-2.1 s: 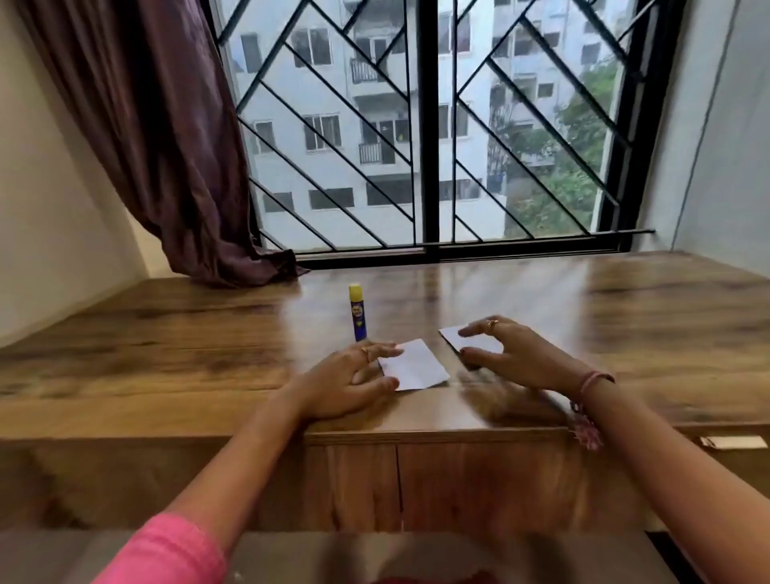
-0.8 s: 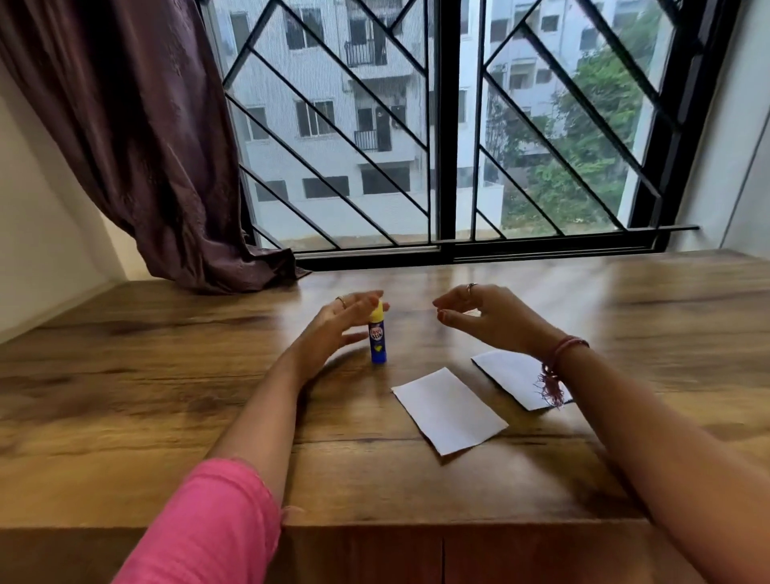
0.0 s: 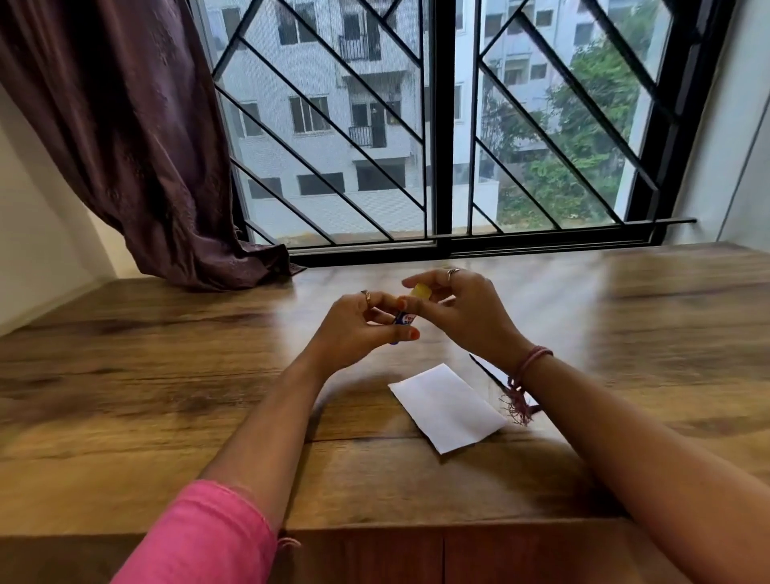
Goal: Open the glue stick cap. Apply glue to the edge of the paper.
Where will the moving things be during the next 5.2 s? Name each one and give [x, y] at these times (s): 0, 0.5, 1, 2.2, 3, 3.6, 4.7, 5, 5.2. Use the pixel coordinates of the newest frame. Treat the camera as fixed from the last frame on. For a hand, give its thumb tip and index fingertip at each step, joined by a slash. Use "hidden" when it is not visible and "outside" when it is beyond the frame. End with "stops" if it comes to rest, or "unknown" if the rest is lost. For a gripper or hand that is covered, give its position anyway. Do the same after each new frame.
blue glue stick: [403, 321] [386, 304] [358, 273] [422, 313] [424, 307] [422, 304] [419, 303] [416, 298] [424, 304]
yellow glue stick cap: [420, 293] [454, 263] [400, 345] stops
left hand: [415, 336]/[409, 313] [398, 313]/[393, 294] [372, 276]/[358, 263] [434, 314]/[426, 307] [431, 303]/[426, 300] [432, 302]/[423, 299] [427, 296]/[422, 295] [423, 293]/[418, 291] [429, 297]/[421, 296]
right hand: [402, 299]/[406, 283] [441, 271]/[455, 246] [403, 348]/[389, 326] [422, 348]/[420, 348] [424, 339]/[421, 341] [425, 345]/[435, 321] [435, 325]/[415, 335] [439, 320]/[414, 331] [430, 334]/[425, 333]

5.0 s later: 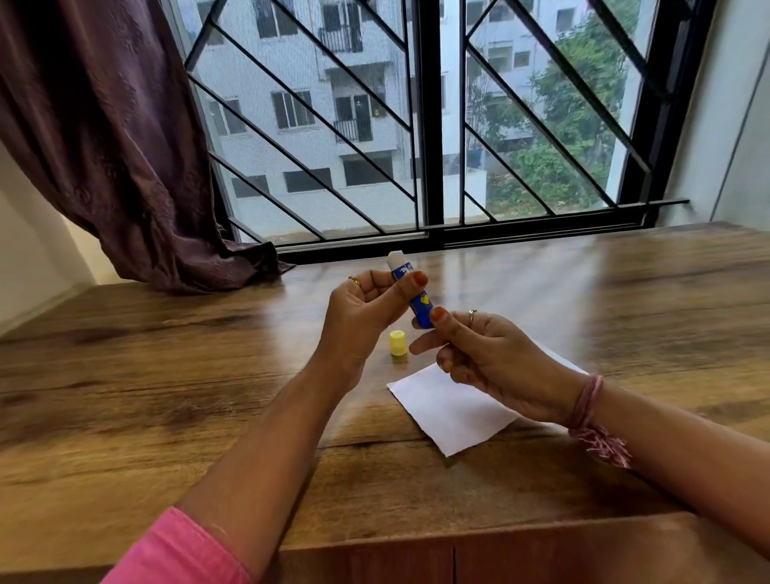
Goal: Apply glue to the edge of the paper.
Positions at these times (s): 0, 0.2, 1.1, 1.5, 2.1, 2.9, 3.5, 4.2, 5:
blue glue stick: [413, 291] [421, 297] [416, 293] [416, 294] [418, 293] [424, 299] [470, 283] [489, 278] [517, 307]
white paper piece: [450, 406] [450, 406] [450, 406] [450, 406] [450, 406] [450, 406] [450, 406] [462, 409] [463, 451]
left hand: [420, 286]/[414, 284] [426, 290]/[418, 289] [418, 286]/[414, 285] [418, 286]/[416, 284] [425, 291]/[419, 286] [433, 293]/[426, 294] [420, 321]/[416, 306] [444, 405]/[472, 406] [401, 354]/[423, 352]
right hand: [438, 314]/[412, 327] [429, 329]/[423, 329] [438, 307]/[407, 330] [436, 313]/[412, 332] [431, 328]/[414, 329] [445, 314]/[430, 299] [480, 279]/[459, 276] [501, 271]/[486, 275] [516, 305]/[500, 299]

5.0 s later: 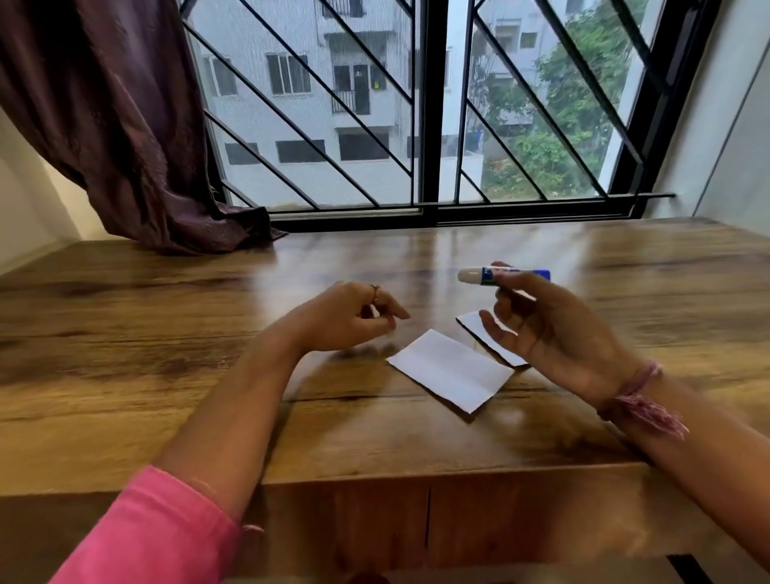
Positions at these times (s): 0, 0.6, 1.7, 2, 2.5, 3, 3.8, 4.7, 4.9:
blue glue stick: [504, 277] [465, 338] [433, 352] [435, 352] [437, 350] [438, 347] [440, 339] [444, 336] [445, 335]
left hand: [391, 319]/[411, 318] [412, 352]/[393, 343] [407, 361]/[390, 354] [404, 362]/[393, 355] [403, 361]/[392, 354] [404, 362]/[391, 354] [404, 362]/[391, 355] [404, 363]/[394, 357] [411, 366]/[396, 358]
right hand: [503, 275]/[489, 269] [458, 345]/[442, 346] [415, 352]/[421, 359] [417, 352]/[425, 359] [412, 355]/[425, 358] [419, 352]/[426, 359] [421, 347]/[429, 351] [421, 345]/[436, 348] [422, 343]/[436, 345]

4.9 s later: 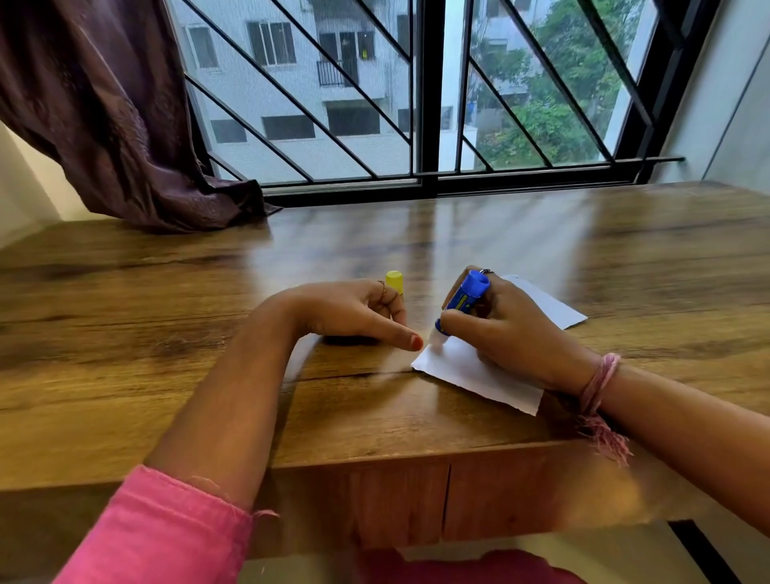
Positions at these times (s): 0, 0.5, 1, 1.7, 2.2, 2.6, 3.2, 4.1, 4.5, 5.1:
blue glue stick: [460, 307] [471, 289] [467, 290] [457, 310] [461, 306] [468, 300] [464, 304] [473, 295] [474, 293] [525, 270]
left hand: [424, 341]/[407, 333] [453, 357]/[403, 333] [453, 362]/[404, 331] [425, 378]/[409, 327] [425, 391]/[409, 317] [463, 414]/[460, 361] [464, 424]/[464, 361] [465, 422]/[464, 356] [466, 424]/[465, 356] [456, 404]/[456, 364]
right hand: [435, 316]/[450, 317] [454, 288]/[453, 304] [453, 300]/[449, 301] [443, 316]/[460, 324] [446, 310]/[459, 323] [449, 302]/[463, 313] [446, 309]/[472, 321] [453, 299]/[470, 308] [453, 296]/[469, 305] [510, 265]/[492, 277]

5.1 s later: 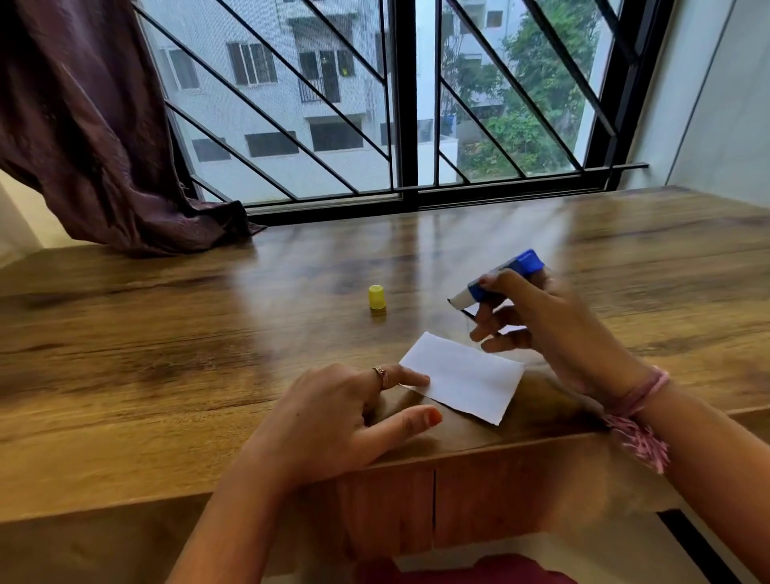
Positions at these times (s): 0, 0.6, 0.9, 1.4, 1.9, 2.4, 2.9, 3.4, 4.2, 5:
blue glue stick: [497, 279] [483, 326] [487, 294] [480, 313] [482, 311] [480, 313] [479, 317] [479, 321] [477, 334] [478, 344]
white paper piece: [462, 377] [425, 387] stops
left hand: [434, 411]/[436, 372] [412, 385]/[401, 362] [414, 387]/[405, 360] [412, 385]/[405, 361] [413, 386]/[405, 360] [408, 381]/[429, 349] stops
right hand: [482, 276]/[467, 288] [465, 324]/[444, 342] [471, 298]/[462, 312] [465, 318]/[470, 320] [469, 315]/[474, 319] [465, 315]/[475, 323] [464, 319]/[472, 327] [463, 323]/[473, 333] [461, 338]/[468, 343] [465, 352]/[463, 358]

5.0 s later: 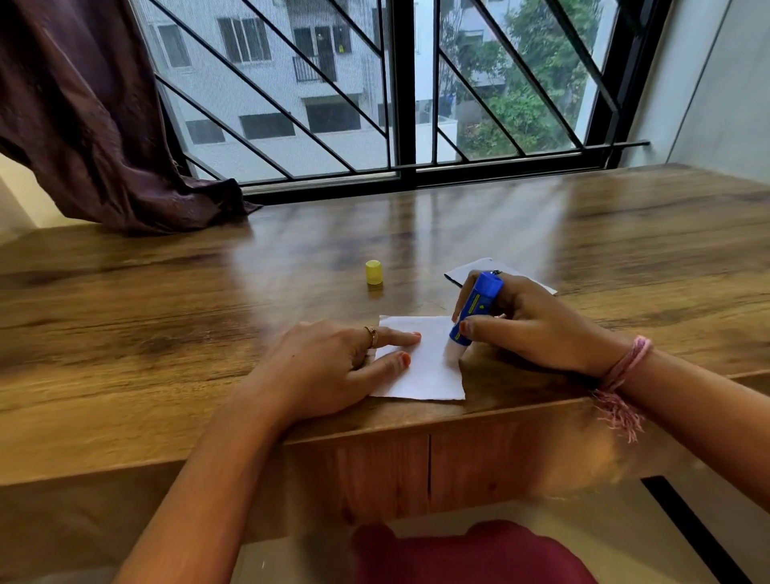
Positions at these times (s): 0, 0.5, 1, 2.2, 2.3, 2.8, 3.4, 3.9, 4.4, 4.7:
blue glue stick: [474, 314] [474, 328] [476, 339] [471, 338] [468, 343] [468, 346] [537, 236] [513, 283] [507, 294] [494, 295]
left hand: [407, 352]/[424, 326] [405, 349]/[421, 324] [404, 350]/[421, 326] [406, 350]/[420, 324] [405, 350]/[420, 324] [398, 346]/[422, 327] [402, 351]/[401, 331] [381, 345]/[407, 333] [391, 361]/[424, 340] [393, 357]/[424, 340]
right hand: [461, 322]/[458, 328] [465, 339]/[458, 340] [466, 347]/[457, 348] [459, 350]/[451, 349] [455, 355]/[445, 351] [456, 357]/[445, 351] [528, 233]/[516, 239] [497, 282]/[492, 291] [488, 295]/[488, 300] [475, 295]/[485, 302]

